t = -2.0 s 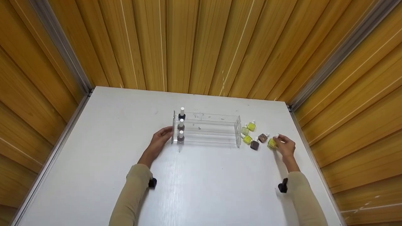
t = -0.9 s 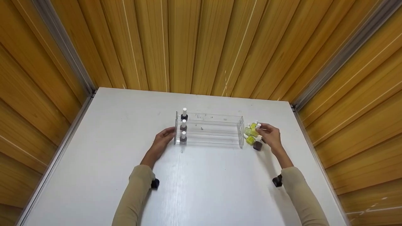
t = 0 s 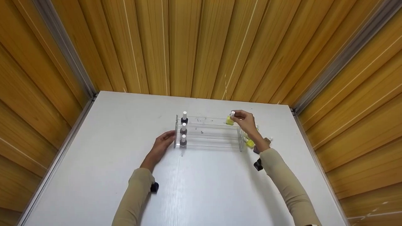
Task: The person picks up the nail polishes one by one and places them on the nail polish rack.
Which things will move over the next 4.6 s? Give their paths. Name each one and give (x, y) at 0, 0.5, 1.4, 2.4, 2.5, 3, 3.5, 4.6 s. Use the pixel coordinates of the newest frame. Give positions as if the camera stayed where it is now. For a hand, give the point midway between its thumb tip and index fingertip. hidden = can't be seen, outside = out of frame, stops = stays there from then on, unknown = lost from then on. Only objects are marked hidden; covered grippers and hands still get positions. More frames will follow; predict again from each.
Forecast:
yellow nail polish bottle: (231, 120) (218, 120) (212, 122) stops
right hand: (235, 117) (222, 117) (216, 120) (249, 113) (255, 113) (266, 123) (262, 128) (264, 126)

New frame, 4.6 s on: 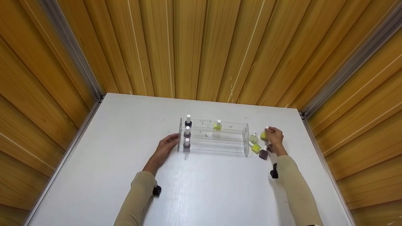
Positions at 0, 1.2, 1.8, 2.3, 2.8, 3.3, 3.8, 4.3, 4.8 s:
yellow nail polish bottle: (264, 135) (255, 131) (235, 134) (223, 136) (217, 137) stops
right hand: (270, 130) (261, 127) (240, 130) (228, 134) (221, 136) (221, 136) (244, 132) (259, 138) (258, 142)

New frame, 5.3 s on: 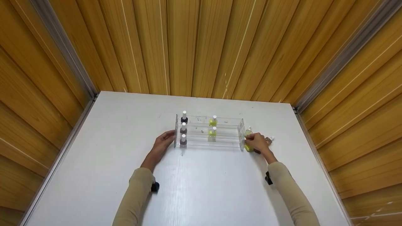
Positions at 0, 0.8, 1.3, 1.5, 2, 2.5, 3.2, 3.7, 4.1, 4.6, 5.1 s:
yellow nail polish bottle: (248, 146) (249, 144) (250, 141) (249, 139) (240, 139) (225, 141) (214, 142) stops
right hand: (249, 141) (251, 138) (254, 136) (253, 135) (245, 134) (229, 138) (218, 140) (216, 142) (228, 140) (256, 138) (281, 137)

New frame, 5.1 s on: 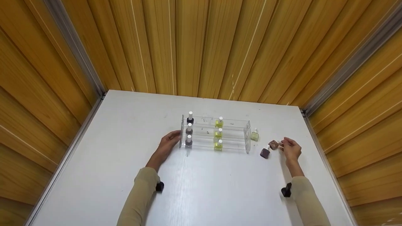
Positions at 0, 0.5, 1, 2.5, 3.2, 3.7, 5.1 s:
brown glitter nail polish bottle: (274, 144) (274, 145) (273, 145) (273, 141) (258, 130) (249, 126) (242, 125)
right hand: (288, 141) (285, 144) (280, 144) (279, 137) (263, 126) (255, 123) (247, 123)

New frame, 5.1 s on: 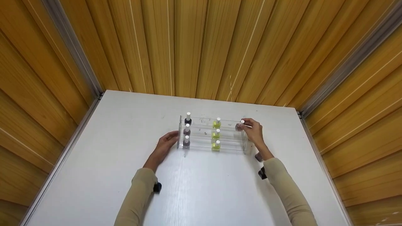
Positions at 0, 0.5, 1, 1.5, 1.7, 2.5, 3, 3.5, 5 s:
dark purple nail polish bottle: (259, 157) (259, 157) (259, 157) (259, 157) (260, 156) (264, 157) (266, 156) (263, 152) (243, 134)
right hand: (245, 124) (261, 129) (276, 151) (271, 155) (269, 154) (270, 153) (271, 148) (269, 145) (249, 131)

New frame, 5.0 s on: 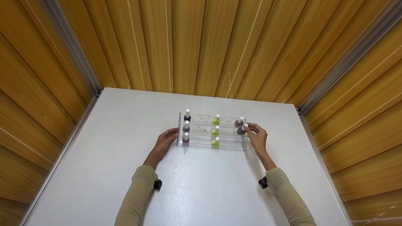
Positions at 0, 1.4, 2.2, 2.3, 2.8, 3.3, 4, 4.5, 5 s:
pale green nail polish bottle: (251, 133) (251, 133) (250, 134) (251, 136) (252, 141) (255, 143) (255, 139) (246, 139) (242, 142)
right hand: (249, 127) (264, 130) (256, 132) (257, 133) (256, 136) (260, 138) (260, 135) (252, 136) (246, 139)

